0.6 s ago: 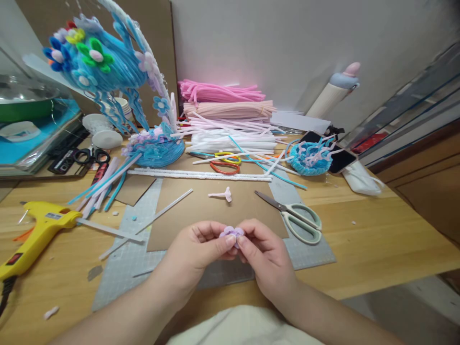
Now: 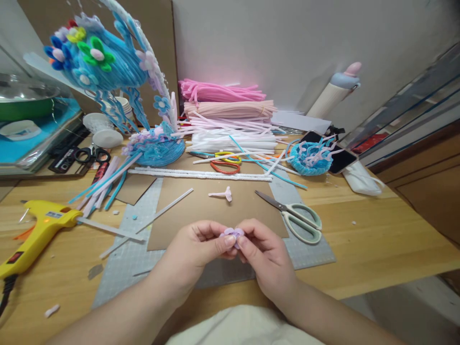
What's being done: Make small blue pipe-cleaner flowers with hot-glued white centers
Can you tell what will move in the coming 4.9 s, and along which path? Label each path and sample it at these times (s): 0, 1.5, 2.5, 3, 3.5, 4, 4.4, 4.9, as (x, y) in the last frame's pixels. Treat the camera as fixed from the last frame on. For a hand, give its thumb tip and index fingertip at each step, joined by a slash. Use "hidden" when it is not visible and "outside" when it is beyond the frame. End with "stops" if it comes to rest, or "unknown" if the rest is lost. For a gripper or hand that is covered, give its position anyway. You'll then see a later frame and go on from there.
lavender pipe-cleaner flower: (232, 235) (234, 240) (234, 240) (225, 222) (221, 214) (223, 213) (224, 217) (217, 203)
left hand: (241, 237)/(237, 238) (238, 237)/(238, 236) (237, 231)/(239, 229) (227, 222)/(232, 218) (225, 222)/(222, 216) (227, 221)/(221, 224) (226, 223)/(218, 229) (214, 209)/(217, 207)
right hand: (238, 237)/(234, 244) (236, 243)/(226, 246) (234, 240)/(230, 247) (230, 224)/(230, 227) (225, 219)/(223, 224) (223, 222)/(223, 226) (223, 226)/(223, 232) (237, 203)/(231, 200)

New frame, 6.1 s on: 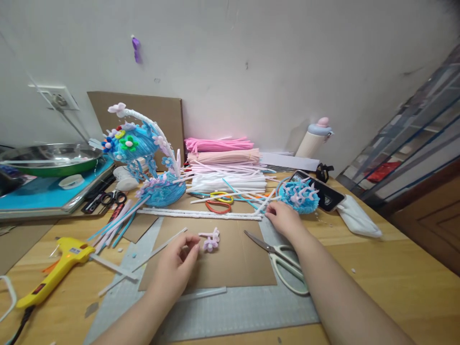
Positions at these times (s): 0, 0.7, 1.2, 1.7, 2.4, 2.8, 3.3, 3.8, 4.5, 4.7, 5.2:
blue pipe cleaner: (255, 204) (259, 230) (266, 271) (263, 293) (308, 306) (316, 317) (318, 327) (312, 326) (257, 296) (216, 271) (215, 272)
translucent glue stick: (144, 261) (144, 261) (144, 261) (144, 261) (176, 272) (193, 299) (194, 295) (183, 238) (215, 263) (207, 262) (208, 266)
translucent glue stick: (187, 296) (187, 296) (187, 296) (187, 296) (187, 296) (177, 308) (185, 303) (178, 241) (212, 261) (204, 260) (206, 264)
left hand: (201, 244)/(203, 243) (216, 264)/(228, 258) (216, 279)/(220, 296) (215, 291)/(214, 315) (173, 268)/(173, 278) (196, 299)/(201, 306) (199, 295)/(202, 305) (192, 246)/(198, 249) (211, 268)/(212, 288) (205, 261)/(206, 285) (208, 266)/(206, 292)

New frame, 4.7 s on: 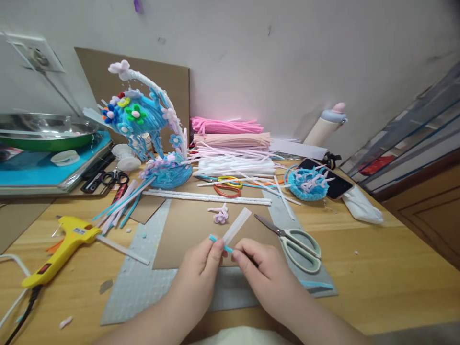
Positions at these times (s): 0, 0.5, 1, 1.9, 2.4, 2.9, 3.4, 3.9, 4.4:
blue pipe cleaner: (231, 251) (231, 251) (244, 288) (232, 280) (227, 265) (229, 262) (238, 312) (233, 267) (234, 267)
translucent glue stick: (223, 242) (225, 246) (243, 289) (230, 282) (225, 273) (223, 264) (231, 319) (227, 270) (220, 278)
translucent glue stick: (221, 241) (223, 244) (242, 292) (230, 277) (226, 269) (223, 260) (232, 322) (227, 266) (220, 273)
left hand: (222, 241)/(223, 264) (226, 246)/(224, 270) (242, 296)/(235, 307) (235, 271)/(229, 311) (232, 266)/(223, 292) (228, 253)/(226, 283) (237, 316)/outside (233, 257)/(227, 288) (228, 256)/(231, 291)
right hand: (232, 253)/(236, 270) (236, 255)/(238, 273) (244, 276)/(254, 285) (240, 287)/(242, 300) (239, 268)/(246, 283) (239, 272)/(237, 284) (238, 308)/(246, 305) (252, 280)/(254, 297) (249, 279)/(242, 286)

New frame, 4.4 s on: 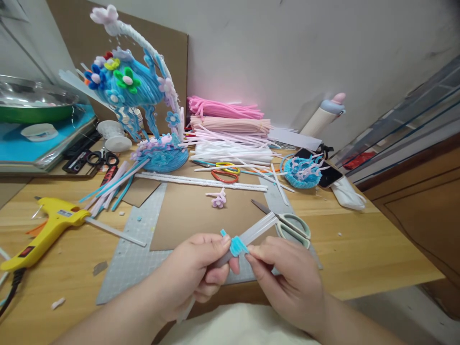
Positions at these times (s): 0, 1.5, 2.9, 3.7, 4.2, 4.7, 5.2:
blue pipe cleaner: (237, 246) (229, 246) (249, 325) (248, 312) (231, 251) (228, 238) (233, 244)
translucent glue stick: (226, 255) hidden (245, 326) (243, 313) (223, 255) (213, 266) (212, 267)
translucent glue stick: (225, 251) hidden (245, 331) (243, 317) (222, 252) (210, 265) (209, 265)
left hand: (230, 236)/(234, 268) (229, 249)/(218, 269) (260, 309)/outside (260, 318)/(248, 333) (234, 260)/(223, 273) (230, 230)/(224, 256) (238, 231)/(228, 255)
right hand: (252, 257)/(245, 263) (244, 250)/(244, 256) (252, 309)/(241, 313) (248, 302)/(244, 308) (241, 256)/(236, 271) (234, 245)/(236, 255) (236, 244)/(235, 260)

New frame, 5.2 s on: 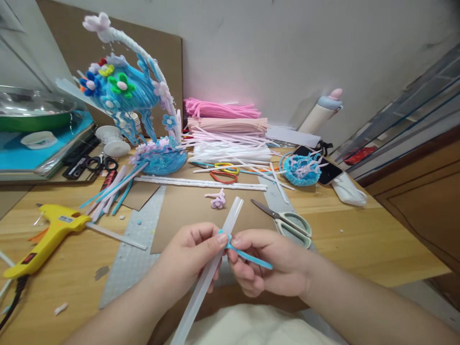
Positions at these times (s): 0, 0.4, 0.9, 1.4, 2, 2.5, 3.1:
blue pipe cleaner: (231, 245) (226, 241) (230, 243) (232, 244) (231, 228) (252, 298) (248, 292)
translucent glue stick: (211, 268) (211, 269) (210, 272) (211, 268) (216, 259) (241, 295) (232, 301)
translucent glue stick: (208, 266) (208, 268) (207, 270) (208, 266) (213, 257) (241, 298) (233, 305)
left hand: (235, 232)/(227, 256) (230, 230)/(221, 255) (237, 236)/(225, 256) (238, 236)/(227, 256) (238, 239)/(235, 254) (245, 308)/(235, 319) (226, 302)/(219, 334)
right hand: (235, 244)/(234, 260) (227, 254)/(240, 264) (232, 247)/(237, 262) (235, 241)/(236, 267) (234, 236)/(231, 242) (257, 262)/(246, 283) (242, 308)/(246, 302)

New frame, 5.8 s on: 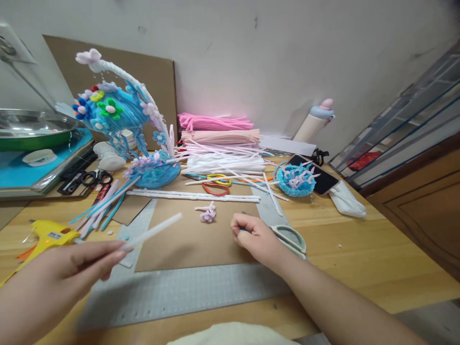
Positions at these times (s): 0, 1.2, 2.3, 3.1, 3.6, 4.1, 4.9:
blue pipe cleaner: (241, 230) (217, 253) (202, 243) (203, 244) (210, 249) (212, 255) (208, 240)
right hand: (235, 240)/(240, 239) (225, 217)/(209, 243) (214, 275)/(192, 271) (215, 238)/(218, 254) (213, 247)/(219, 245) (215, 257)/(222, 251) (211, 239)/(219, 243)

